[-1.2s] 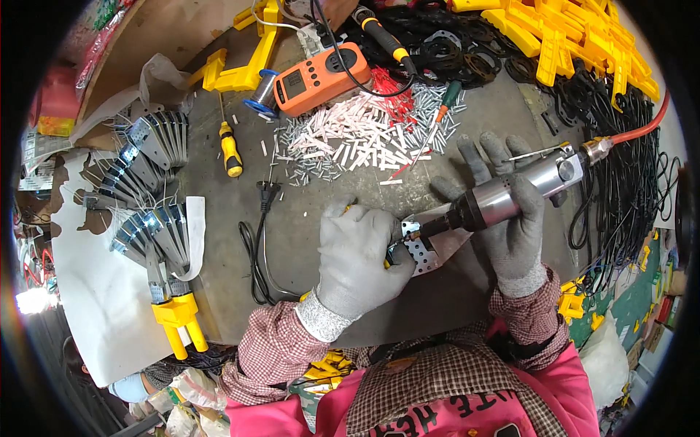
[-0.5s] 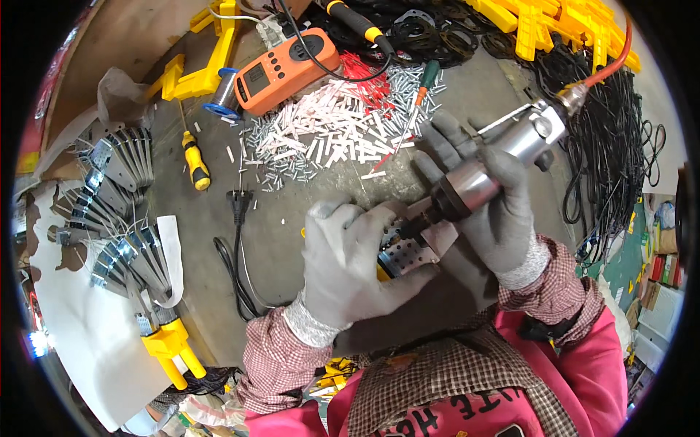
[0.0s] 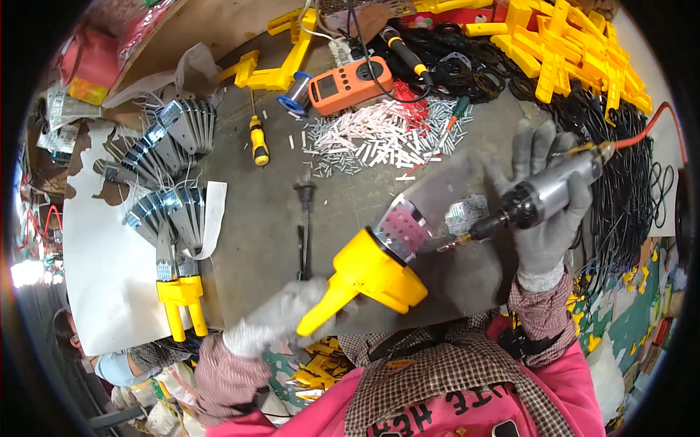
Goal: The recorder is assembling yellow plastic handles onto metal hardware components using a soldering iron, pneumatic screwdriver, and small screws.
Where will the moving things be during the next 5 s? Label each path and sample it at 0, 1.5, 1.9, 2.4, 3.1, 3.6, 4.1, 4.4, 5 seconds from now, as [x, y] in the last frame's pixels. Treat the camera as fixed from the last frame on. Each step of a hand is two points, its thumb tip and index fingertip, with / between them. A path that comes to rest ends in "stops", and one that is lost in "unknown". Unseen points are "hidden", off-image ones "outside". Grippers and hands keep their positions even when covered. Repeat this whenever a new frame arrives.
silver pneumatic screwdriver: [541, 194] [514, 208] [511, 214] [511, 206] [570, 158] stops
yellow-handled heating tool with metal plate: [381, 265] [396, 273] [392, 272] [392, 275] [420, 284] [299, 298] [300, 249] stops
black power cord with plug: [305, 196] [305, 196] [305, 196] [305, 196] [291, 215] [230, 26] [345, 61] [351, 61] [342, 65]
white sheet of green stickers: [213, 219] [213, 219] [213, 219] [213, 219] [213, 219] [213, 219] [231, 206] [227, 206] [239, 195]
left hand: [346, 330]/[344, 306] [358, 297]/[340, 276] [356, 297]/[337, 275] [357, 293]/[341, 273] [349, 273]/[382, 271] [405, 153]/[397, 173] [243, 214]/[229, 207] [228, 219]/[223, 203] [236, 200]/[236, 174]
right hand: [581, 180]/[565, 132] [529, 202]/[517, 165] [529, 205]/[517, 174] [512, 194]/[495, 183] [324, 205]/[318, 199] [261, 13]/[263, 11] [361, 60]/[363, 51] [371, 64]/[368, 54] [368, 61]/[366, 55]

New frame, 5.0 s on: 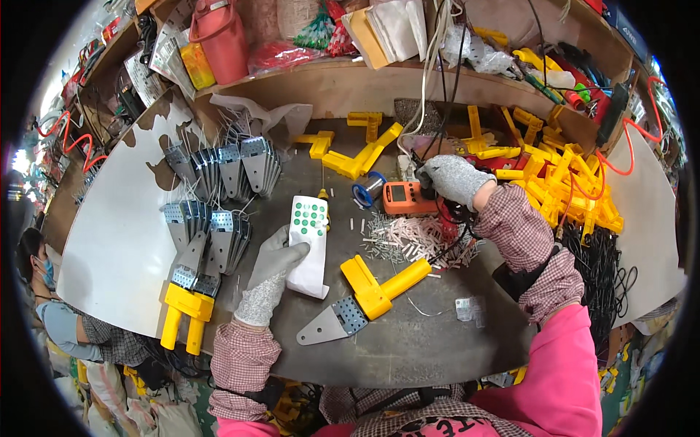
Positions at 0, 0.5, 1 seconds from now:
right hand: [434, 183]/[432, 178] [339, 245]/[341, 223] [328, 254]/[326, 237]

